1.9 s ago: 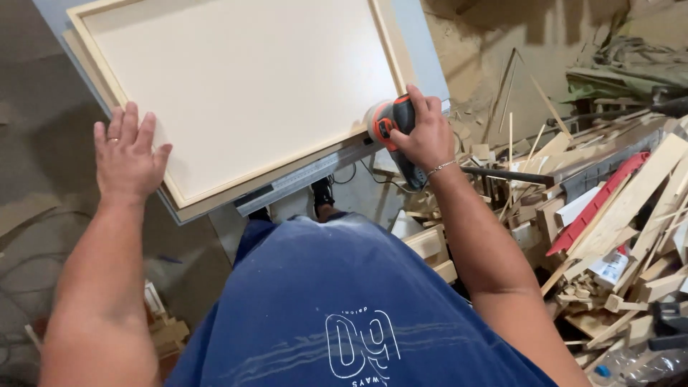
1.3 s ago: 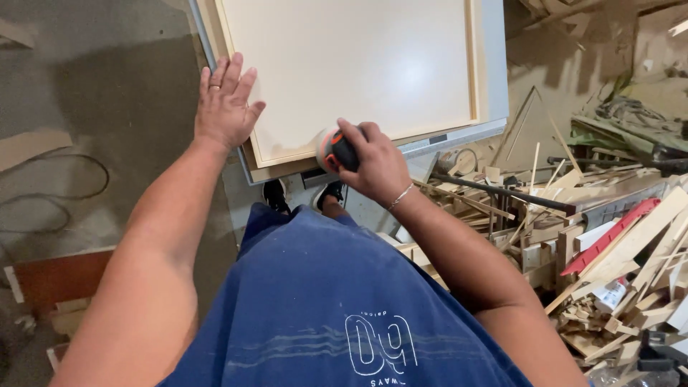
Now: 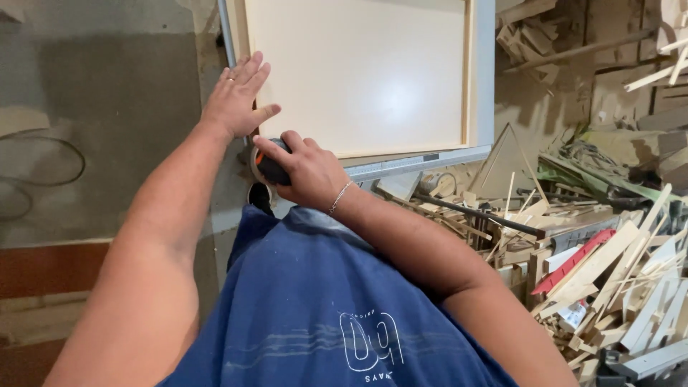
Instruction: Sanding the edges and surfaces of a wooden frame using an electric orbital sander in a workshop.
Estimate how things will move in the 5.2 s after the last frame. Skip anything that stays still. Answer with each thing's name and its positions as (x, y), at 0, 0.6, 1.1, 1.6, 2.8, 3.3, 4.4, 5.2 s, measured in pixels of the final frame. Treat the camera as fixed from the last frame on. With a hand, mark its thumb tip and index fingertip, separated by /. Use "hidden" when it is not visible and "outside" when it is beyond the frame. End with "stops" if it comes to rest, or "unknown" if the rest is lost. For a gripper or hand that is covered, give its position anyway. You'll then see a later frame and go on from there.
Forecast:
orange and black orbital sander: (271, 161) (378, 154) (456, 149) (470, 155) (372, 173) (479, 154) (504, 114) (499, 112)
left hand: (278, 107)/(268, 65) (280, 111)/(271, 65) (279, 105)/(270, 64) (283, 116)/(273, 74) (282, 119)/(273, 77) (283, 120)/(273, 77) (413, 155)/(412, 126) (402, 158)/(410, 135)
right hand: (284, 185)/(257, 141) (378, 169)/(385, 125) (457, 157)/(474, 121) (471, 165)/(494, 133) (370, 205)/(375, 180) (477, 165)/(508, 140) (503, 127)/(516, 88) (497, 121)/(516, 82)

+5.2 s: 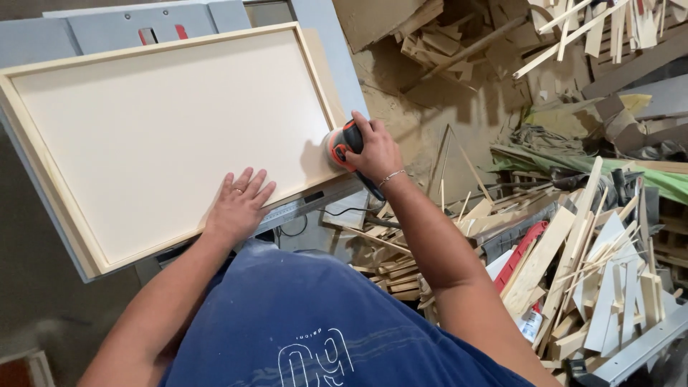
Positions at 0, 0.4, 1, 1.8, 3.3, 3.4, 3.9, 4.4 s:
orange and black orbital sander: (347, 146) (332, 139) (327, 102) (305, 38) (330, 109) (334, 120) (348, 169) (353, 167)
left hand: (269, 213)/(273, 187) (258, 216)/(268, 194) (249, 185)/(228, 148) stops
right hand: (347, 155)/(353, 113) (333, 148)/(342, 104) (326, 107)/(336, 64) (306, 30)/outside (334, 116)/(338, 71) (339, 128)/(343, 83) (354, 184)/(359, 142) (358, 180)/(365, 139)

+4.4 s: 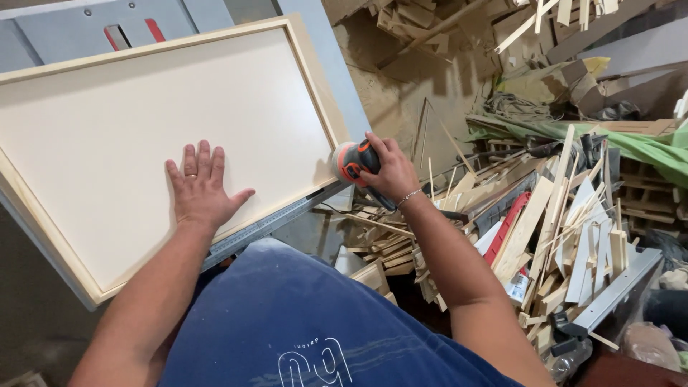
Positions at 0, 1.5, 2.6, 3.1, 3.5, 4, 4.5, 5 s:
orange and black orbital sander: (357, 162) (305, 31) (296, 20) (299, 44) (317, 82) (347, 142) (351, 180) (357, 177)
right hand: (362, 176)/(366, 133) (310, 30)/outside (303, 17)/outside (310, 44)/outside (328, 88)/(319, 38) (352, 155)/(352, 109) (356, 196)/(360, 153) (364, 189)/(370, 149)

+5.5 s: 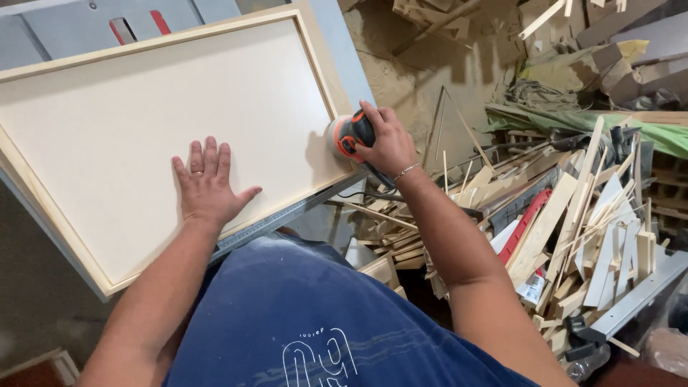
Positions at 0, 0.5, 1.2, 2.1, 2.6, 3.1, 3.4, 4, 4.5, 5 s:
orange and black orbital sander: (351, 137) (333, 80) (307, 14) (304, 10) (325, 55) (345, 110) (354, 143) (354, 179) (313, 205) (323, 192)
right hand: (357, 149)/(362, 102) (338, 83)/(337, 33) (314, 7)/outside (312, 5)/outside (333, 54)/outside (352, 120)/(351, 70) (362, 156)/(362, 109) (360, 197)/(366, 153) (315, 225)/(313, 180) (324, 211)/(326, 166)

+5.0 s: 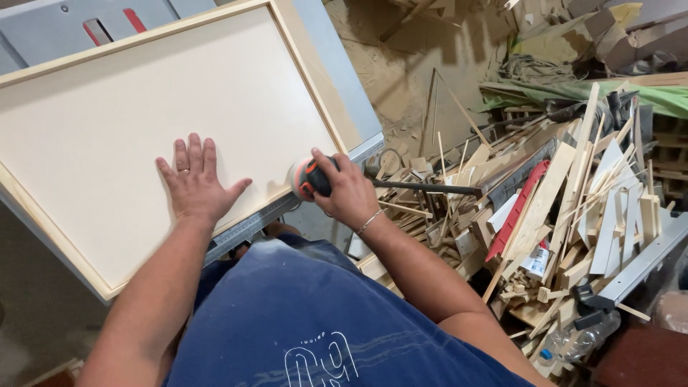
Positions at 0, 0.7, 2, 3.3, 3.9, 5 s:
orange and black orbital sander: (314, 177) (339, 133) (297, 38) outside (233, 4) (276, 13)
right hand: (317, 196)/(314, 150) (345, 147)/(349, 100) (303, 40)/outside outside (238, 1)/outside (281, 7)/outside

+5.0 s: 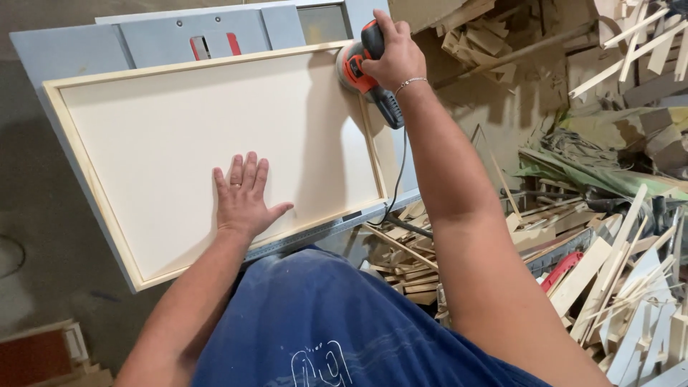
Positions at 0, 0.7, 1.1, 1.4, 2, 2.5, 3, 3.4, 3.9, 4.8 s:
orange and black orbital sander: (363, 68) (378, 123) (386, 161) (386, 183) (372, 208) (304, 239) (339, 227) (388, 208) (393, 173) (377, 81)
left hand: (291, 204)/(264, 160) (289, 201)/(260, 155) (286, 198)/(259, 158) (287, 198)/(260, 158) (285, 195)/(260, 157) (281, 192)/(260, 158) (285, 196)/(263, 162) (288, 199)/(266, 165) (292, 201)/(268, 166) (292, 204)/(270, 161)
right hand: (369, 64)/(376, 13) (385, 130)/(393, 82) (389, 172)/(399, 126) (392, 198)/(402, 154) (374, 226)/(386, 183) (304, 262)/(300, 218) (340, 247)/(344, 203) (388, 226)/(401, 184) (395, 187)/(407, 144) (380, 82)/(388, 37)

